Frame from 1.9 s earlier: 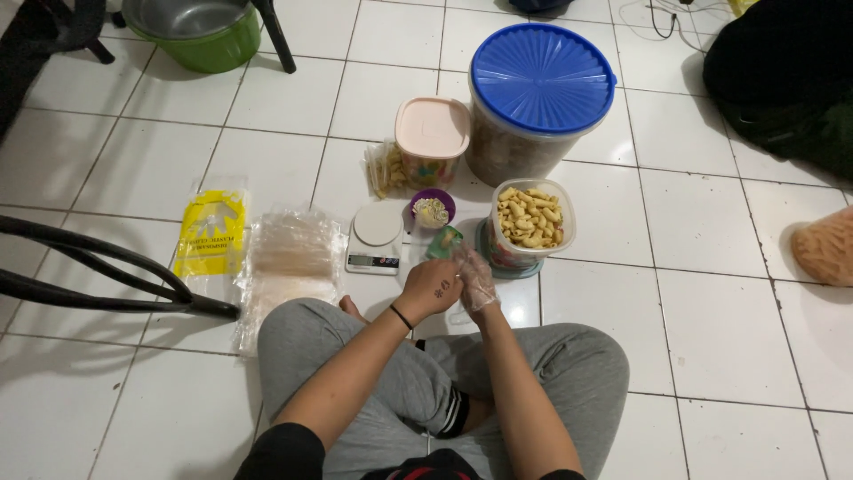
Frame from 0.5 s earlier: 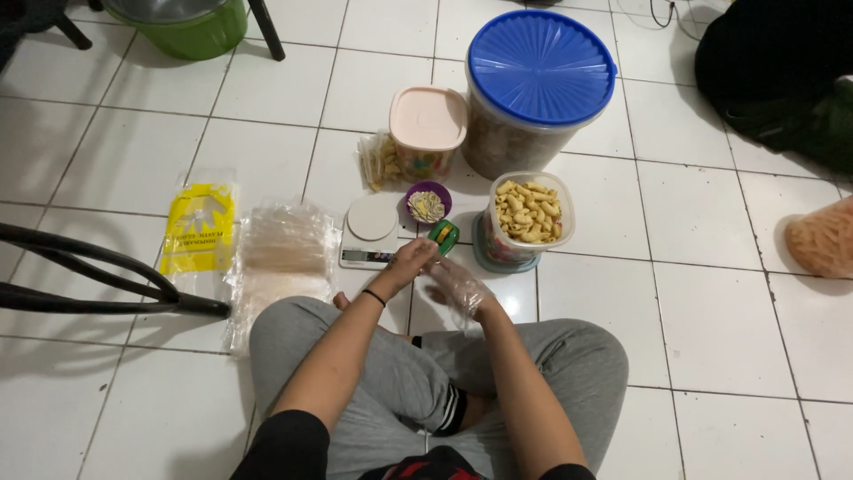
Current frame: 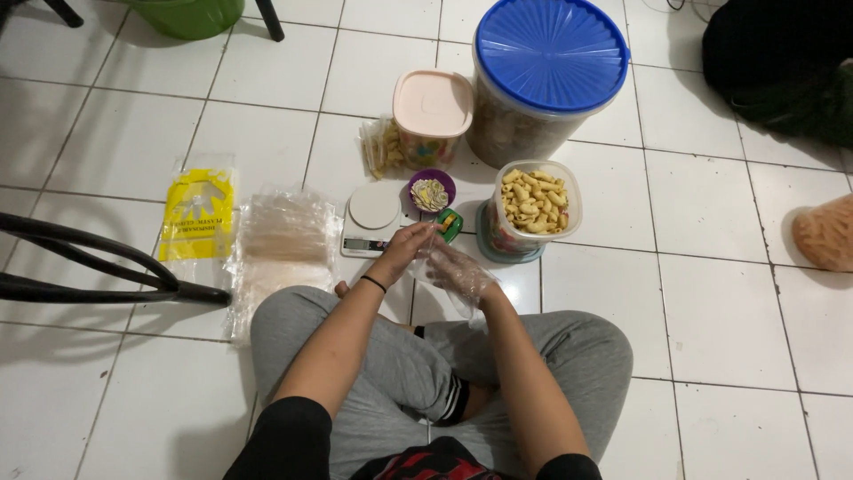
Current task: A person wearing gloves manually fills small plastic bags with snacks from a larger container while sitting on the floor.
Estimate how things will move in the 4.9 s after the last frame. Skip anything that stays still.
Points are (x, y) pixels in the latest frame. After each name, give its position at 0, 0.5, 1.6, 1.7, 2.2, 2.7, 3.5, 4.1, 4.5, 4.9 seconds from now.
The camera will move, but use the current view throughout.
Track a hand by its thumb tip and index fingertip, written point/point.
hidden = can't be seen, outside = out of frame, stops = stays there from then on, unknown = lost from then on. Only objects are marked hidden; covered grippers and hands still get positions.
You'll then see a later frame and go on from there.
small clear plastic bag: (429, 256) (439, 254) (440, 265) (439, 265) (435, 266) (438, 268) (444, 253) (448, 243) (441, 234) (437, 226)
left hand: (433, 225)/(441, 227) (425, 227)/(428, 230) (429, 225)/(434, 255) (430, 224)/(436, 253) (427, 227)/(439, 248) (420, 227)/(426, 243) (429, 236)/(432, 242) (428, 233)/(434, 233) (420, 226)/(427, 232) (420, 226)/(425, 232)
right hand: (431, 248)/(436, 240) (436, 282)/(429, 259) (440, 290)/(441, 251) (436, 290)/(436, 252) (443, 268)/(433, 267) (447, 274)/(430, 269) (455, 250)/(461, 258) (460, 249)/(460, 251) (518, 214)/(519, 196) (509, 238)/(513, 237)

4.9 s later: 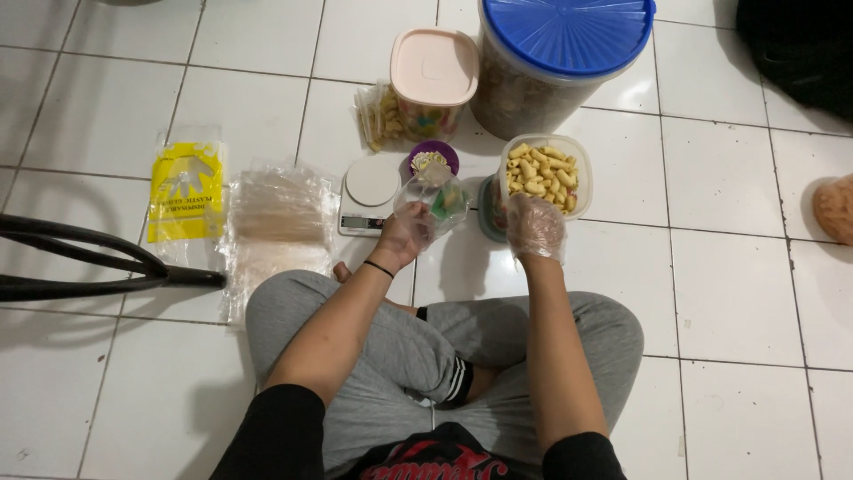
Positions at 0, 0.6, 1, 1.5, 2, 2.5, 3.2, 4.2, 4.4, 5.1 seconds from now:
open clear tub of snacks: (541, 184) (522, 205) (513, 204) stops
handful of yellow snacks: hidden hidden hidden hidden hidden (540, 188) (523, 146) (479, 153) (474, 147) (469, 150)
left hand: (418, 200)/(423, 207) (418, 204)/(423, 208) (416, 204)/(420, 209) (414, 203)/(421, 207) (417, 203)/(425, 209) (420, 215)/(425, 212) (424, 218)/(430, 218) (429, 209)/(435, 214) stops
right hand: (513, 212)/(517, 210) (505, 217)/(532, 184) (494, 224)/(520, 171) (498, 218)/(521, 182) (510, 203)/(521, 185) (525, 179)/(532, 169) (522, 124)/(529, 115) (466, 139)/(472, 130) (465, 139)/(470, 130) (460, 148)/(468, 143)

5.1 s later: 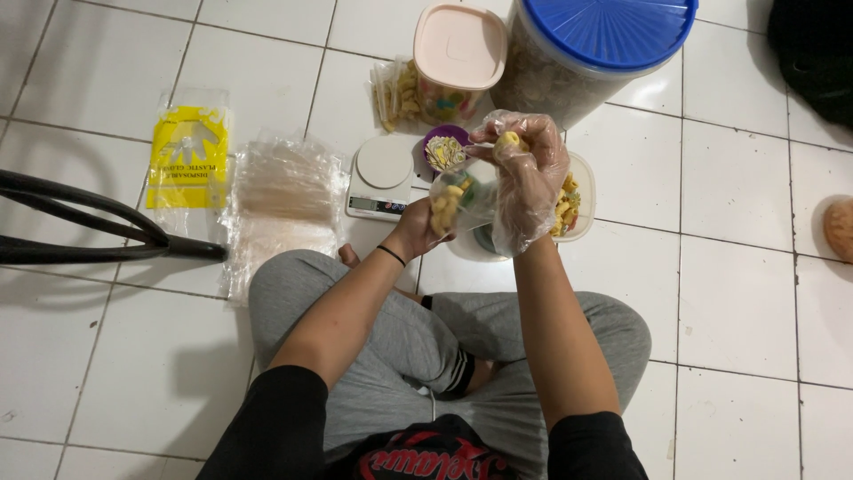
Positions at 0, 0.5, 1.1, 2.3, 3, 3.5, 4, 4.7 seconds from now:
handful of yellow snacks: hidden hidden hidden (550, 186) (586, 160) (529, 158) (518, 150) (507, 149)
left hand: (442, 194)/(451, 199) (439, 193)/(453, 196) (439, 186)/(449, 201) (433, 171)/(441, 196) (441, 182)/(446, 206) stops
right hand: (501, 138)/(509, 132) (504, 137)/(510, 139) (468, 192)/(468, 169) (533, 203)/(543, 186) (565, 156)/(585, 134) (513, 145)/(533, 127) (492, 149)/(520, 116) (511, 147)/(525, 104)

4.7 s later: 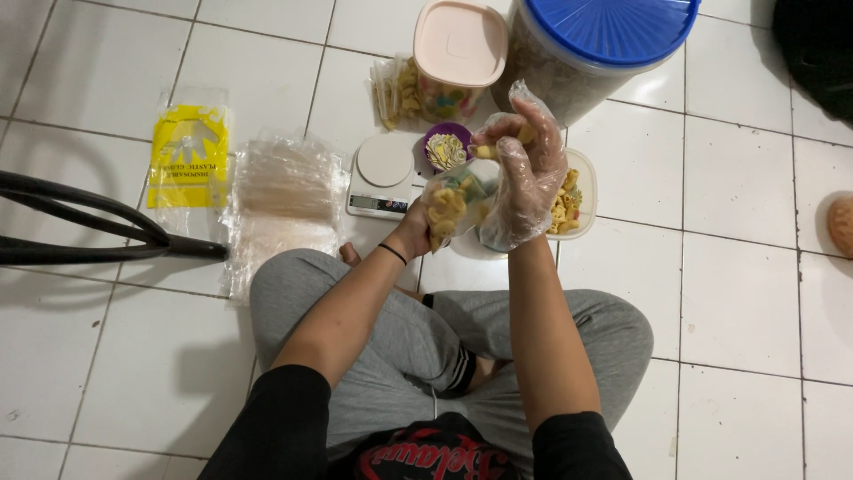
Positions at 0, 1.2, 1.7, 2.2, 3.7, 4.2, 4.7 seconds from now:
small clear plastic bag: (457, 203) (428, 172) (426, 177) (431, 179) (441, 182) stops
left hand: (441, 180)/(444, 199) (419, 155)/(419, 176) (413, 158)/(413, 184) (415, 158)/(417, 186) (419, 168)/(441, 172) (422, 160)/(427, 184) (422, 161)/(430, 183)
right hand: (507, 140)/(522, 97) (478, 226)/(471, 222) (444, 271)/(449, 267) (438, 265)/(448, 262) (504, 202)/(521, 168) (505, 200)/(517, 170) (519, 195)/(519, 172)

